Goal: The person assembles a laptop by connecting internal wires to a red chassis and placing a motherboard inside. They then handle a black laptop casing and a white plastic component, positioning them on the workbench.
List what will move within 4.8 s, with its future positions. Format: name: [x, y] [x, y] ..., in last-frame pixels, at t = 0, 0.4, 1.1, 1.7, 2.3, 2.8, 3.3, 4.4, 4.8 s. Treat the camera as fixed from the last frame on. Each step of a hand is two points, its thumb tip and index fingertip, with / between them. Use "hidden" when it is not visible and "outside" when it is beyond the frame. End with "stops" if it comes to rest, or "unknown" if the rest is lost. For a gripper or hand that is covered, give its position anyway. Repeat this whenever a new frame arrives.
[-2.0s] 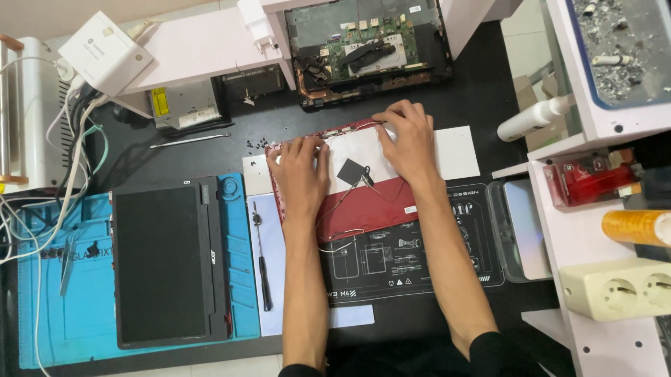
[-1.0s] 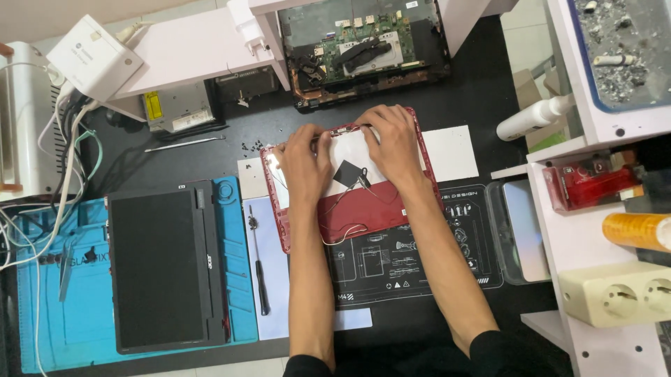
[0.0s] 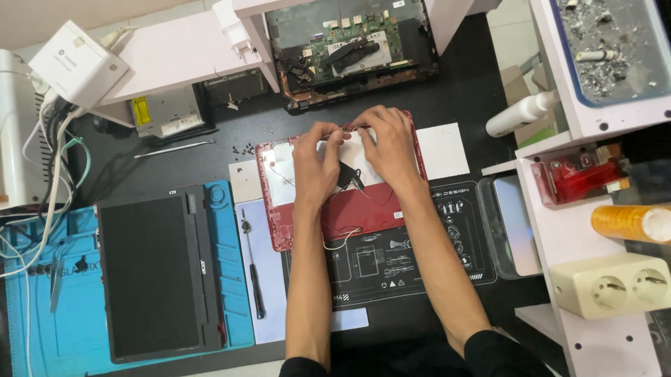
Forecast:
thin laptop wire harness: [358, 182] [357, 182] [357, 183] [358, 188] [350, 194] stops
left hand: [338, 133]/[338, 132] [336, 132]/[338, 135] [346, 135]/[350, 139] [362, 178]/[362, 182] [359, 161]/[350, 178] stops
right hand: [360, 131]/[358, 125] [362, 134]/[362, 122] [393, 130]/[394, 120] [393, 127]/[395, 124] [379, 125]/[380, 122] [373, 126]/[373, 123] [374, 118]/[378, 120] [367, 134]/[370, 129] [370, 129]/[371, 128]

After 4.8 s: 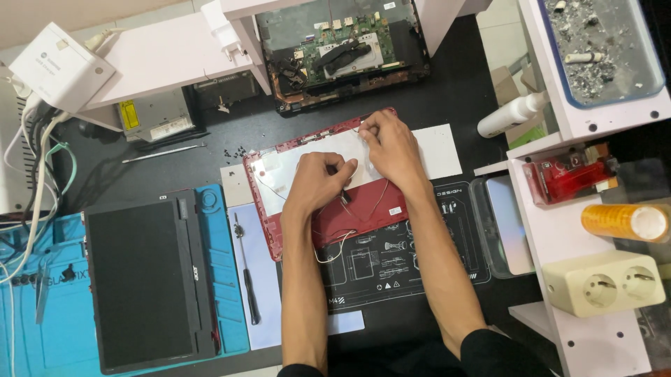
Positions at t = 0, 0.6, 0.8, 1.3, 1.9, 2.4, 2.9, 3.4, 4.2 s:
left hand: [354, 162]/[345, 180] [354, 164]/[345, 180] [353, 164]/[344, 180] [354, 169]/[344, 182] [320, 145]/[311, 131] [316, 138]/[315, 134] [307, 144]/[306, 139] [284, 165]/[293, 167] [279, 255]/[271, 251]
right hand: [365, 131]/[366, 130] [359, 140]/[356, 139] [358, 146]/[356, 144] [353, 152]/[354, 147] [350, 151]/[338, 144] [347, 152]/[343, 147] [347, 149]/[348, 145] [351, 160]/[351, 153] [334, 221]/[333, 191]

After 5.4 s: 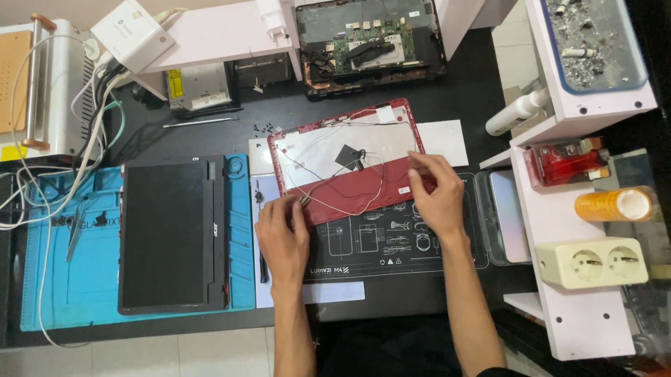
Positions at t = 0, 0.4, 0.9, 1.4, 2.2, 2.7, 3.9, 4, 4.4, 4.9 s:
red laptop lid with silver foil: [349, 163] [351, 164] [336, 176] [196, 220] [177, 235] stops
green motherboard assembly: [369, 50] [369, 50] [369, 50] [369, 50] [369, 50] [369, 50] [369, 50] [369, 50] [369, 50] [380, 82]
black laptop bottom casing: [370, 44] [370, 44] [370, 44] [370, 44] [370, 44] [370, 44] [379, 53] [379, 53] [381, 64] [382, 78]
thin laptop wire harness: [354, 168] [354, 168] [338, 178] [194, 217] [174, 227] stops
left hand: [297, 205]/[293, 200] [289, 205]/[279, 193] [254, 235]/[247, 225] [174, 320]/[160, 320] [193, 316]/[182, 319] [202, 285]/[194, 283] [332, 100]/[326, 101] [332, 103]/[327, 105] [312, 109]/[306, 102] [313, 121]/[310, 117]
right hand: [411, 172]/[408, 151] [427, 172]/[432, 146] [419, 184]/[429, 153] [252, 156]/[242, 144] [199, 159]/[181, 156] [297, 131]/[301, 131] [441, 85]/[459, 74] [444, 85]/[458, 75] [451, 91]/[460, 84] [454, 104]/[458, 93]

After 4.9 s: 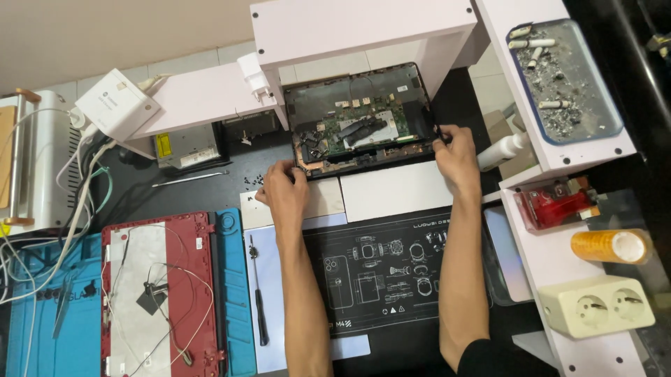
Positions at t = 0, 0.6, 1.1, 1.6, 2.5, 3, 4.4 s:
green motherboard assembly: [361, 129] [362, 164] [354, 255] [357, 263] [355, 261] [349, 256] [166, 302]
black laptop bottom casing: [363, 121] [363, 151] [352, 240] [355, 253] stops
left hand: [296, 170]/[294, 164] [291, 207]/[287, 200] [280, 300]/[274, 289] [290, 303]/[266, 285] [295, 290]/[281, 272] [282, 280]/[270, 262] outside
right hand: [437, 141]/[439, 130] [448, 176]/[449, 162] [435, 265]/[440, 246] [427, 271]/[436, 244] [424, 266]/[423, 235] [415, 264]/[416, 233] [190, 237]/[163, 230]

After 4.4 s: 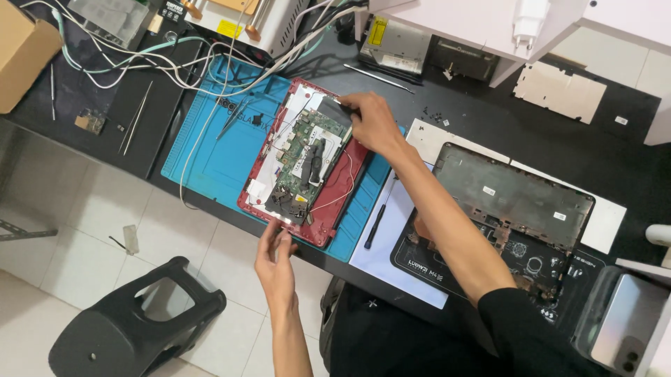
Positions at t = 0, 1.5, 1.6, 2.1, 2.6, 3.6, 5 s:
red laptop lid with silver foil: [309, 164] [304, 165] [303, 166] [307, 162] [309, 159] [433, 186] [517, 222]
green motherboard assembly: [308, 157] [304, 161] [304, 162] [309, 159] [311, 159] [428, 190] [499, 221]
thin laptop wire harness: [341, 191] [341, 191] [341, 191] [342, 192] [345, 192] [430, 243] [479, 264]
left hand: [287, 235]/[276, 219] [270, 229]/[266, 216] [275, 228]/[267, 215] [281, 229]/[268, 218] [274, 231]/[267, 217] [376, 208]/[351, 178] [503, 211]/[469, 167]
right hand: [355, 118]/[339, 99] [334, 109]/[334, 93] [335, 110]/[334, 94] [336, 104]/[338, 92] [333, 103]/[336, 90] [501, 183]/[529, 159] [586, 247]/[609, 238]

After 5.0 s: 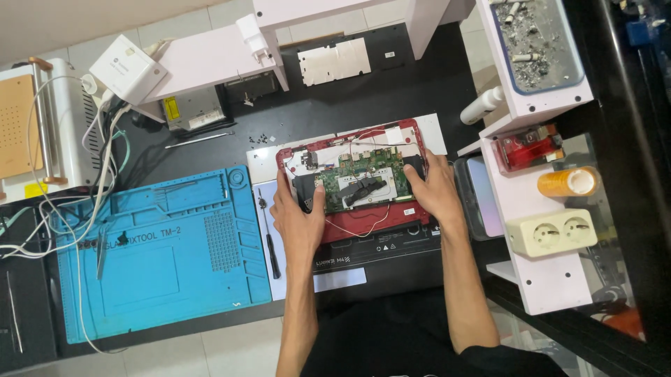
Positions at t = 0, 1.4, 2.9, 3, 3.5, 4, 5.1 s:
red laptop lid with silver foil: [356, 181] [351, 185] [350, 191] [351, 192] [354, 194] [352, 192] [282, 192]
green motherboard assembly: [356, 183] [353, 201] [353, 201] [353, 201] [354, 209] [353, 205] [298, 200]
black plate with white foil sheet: [351, 59] [346, 62] [354, 180] [354, 180] [357, 183] [355, 179] [277, 168]
thin laptop wire harness: [362, 228] [356, 236] [356, 236] [356, 236] [358, 239] [357, 235] [314, 236]
left hand: [323, 190]/[279, 172] [321, 80]/[304, 61] [295, 215]/[280, 198] [287, 219]/[271, 204] [297, 218]/[284, 206] [290, 212]/[279, 201] [227, 253]/[226, 240]
right hand: [406, 169]/[420, 149] [376, 53]/[393, 38] [405, 193]/[422, 157] [420, 186]/[440, 158] [420, 188]/[426, 167] [413, 196]/[426, 168] [345, 171]/[343, 138]

